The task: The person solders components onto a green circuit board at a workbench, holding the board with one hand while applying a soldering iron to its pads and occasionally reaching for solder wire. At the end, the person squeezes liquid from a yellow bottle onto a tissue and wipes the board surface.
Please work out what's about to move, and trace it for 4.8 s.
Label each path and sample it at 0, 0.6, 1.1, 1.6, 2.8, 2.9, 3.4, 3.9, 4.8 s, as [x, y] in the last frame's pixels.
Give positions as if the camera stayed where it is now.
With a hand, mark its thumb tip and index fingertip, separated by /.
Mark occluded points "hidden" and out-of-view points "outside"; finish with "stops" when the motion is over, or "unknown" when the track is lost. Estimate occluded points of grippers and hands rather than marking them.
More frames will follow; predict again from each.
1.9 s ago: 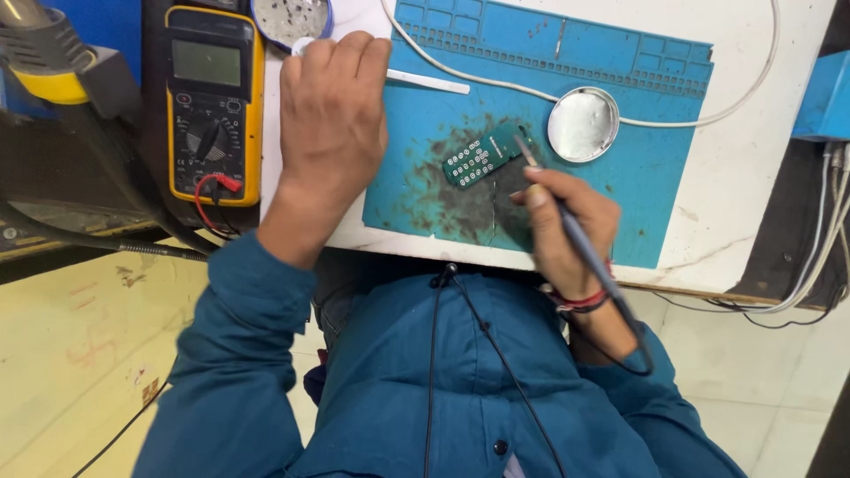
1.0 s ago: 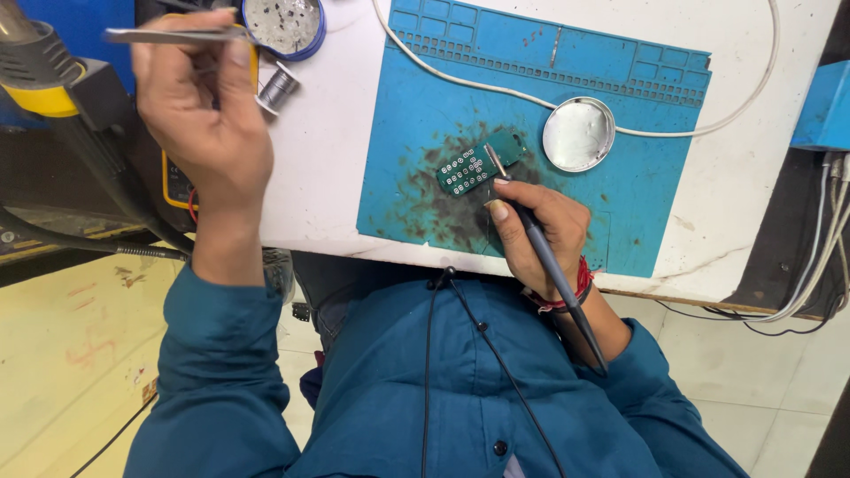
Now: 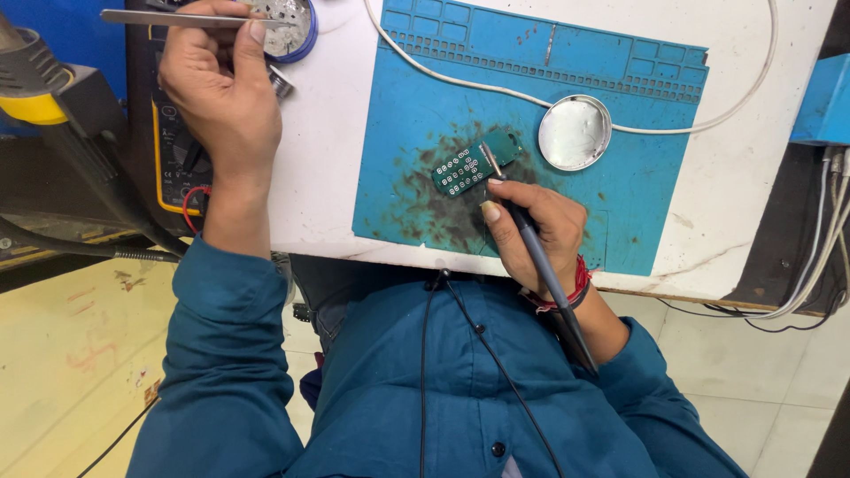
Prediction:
grey soldering iron: [537, 254] [562, 231] [580, 243] [563, 244] stops
metal tweezers: [197, 20] [333, 105] [403, 143] [424, 157] stops
left hand: [259, 21]/[247, 16] [384, 111]/[373, 99] [445, 151]/[438, 139] [458, 157]/[452, 152] stops
right hand: [489, 205]/[496, 186] [523, 190]/[534, 156] [530, 190]/[540, 178] [513, 195]/[523, 188] [511, 193]/[521, 184] [512, 193]/[520, 185] [517, 190]/[526, 181] stops

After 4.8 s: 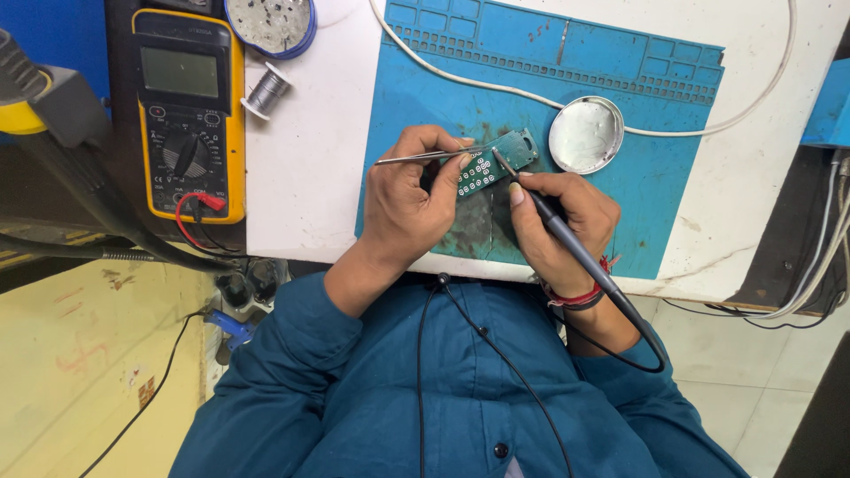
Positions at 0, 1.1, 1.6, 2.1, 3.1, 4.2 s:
grey soldering iron: [570, 243] [586, 259] [605, 230] [606, 230] [603, 224] [573, 263]
metal tweezers: [429, 155] [425, 103] stops
left hand: [461, 156]/[450, 147] [481, 194]/[463, 142] [475, 204]/[462, 155] [479, 205]/[465, 155] [477, 203]/[467, 157] [476, 197]/[464, 148]
right hand: [519, 188]/[528, 177] [535, 200]/[548, 190] [559, 169]/[571, 159] [558, 169]/[569, 159] [553, 166]/[565, 155] [517, 211]/[530, 206]

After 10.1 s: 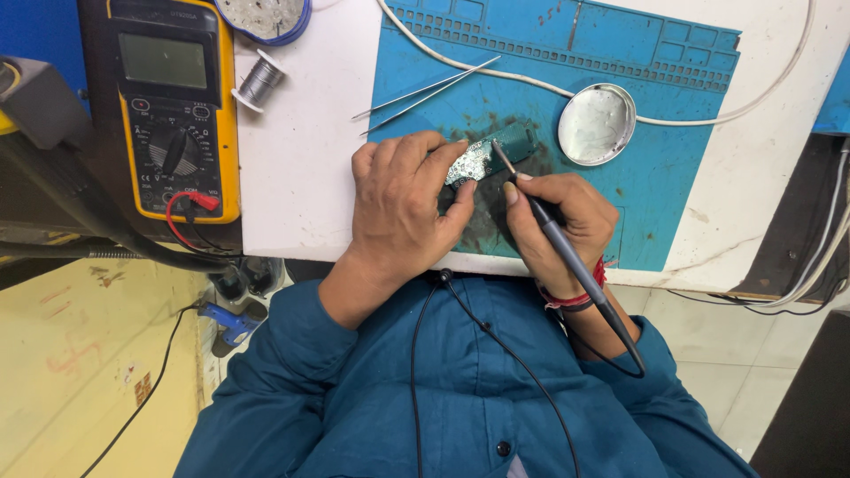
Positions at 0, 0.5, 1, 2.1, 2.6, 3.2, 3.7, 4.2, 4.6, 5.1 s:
grey soldering iron: [566, 250] [567, 250] [567, 252] [567, 257] [568, 259] [569, 260] stops

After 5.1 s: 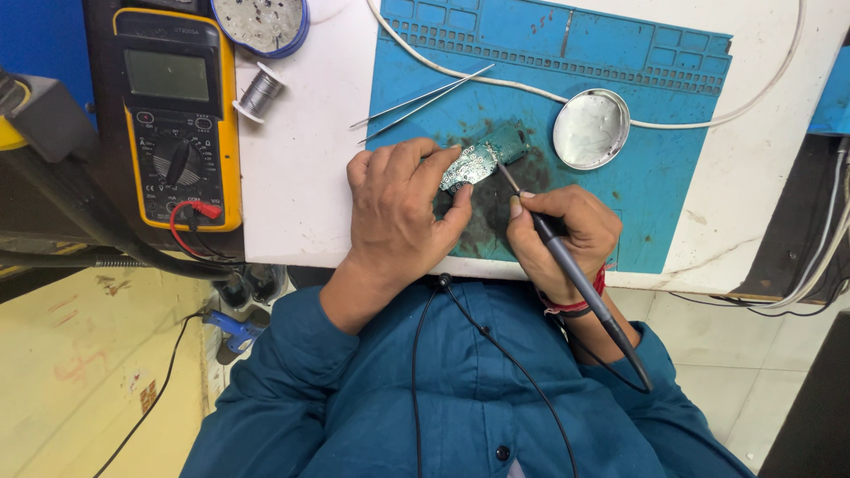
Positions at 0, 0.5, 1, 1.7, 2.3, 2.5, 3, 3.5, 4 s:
grey soldering iron: [571, 270] [562, 274] [552, 277] [560, 273] [560, 274] [562, 272] [587, 260] [579, 260] [578, 263]

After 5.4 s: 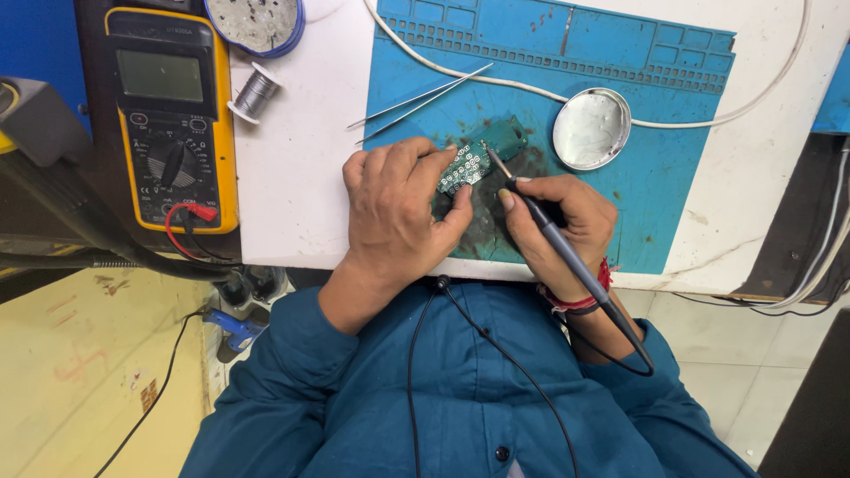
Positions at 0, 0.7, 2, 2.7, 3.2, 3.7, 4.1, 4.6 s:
grey soldering iron: [566, 255] [564, 251] [581, 256] [574, 257] [574, 255] [589, 252] [571, 263] [570, 265]

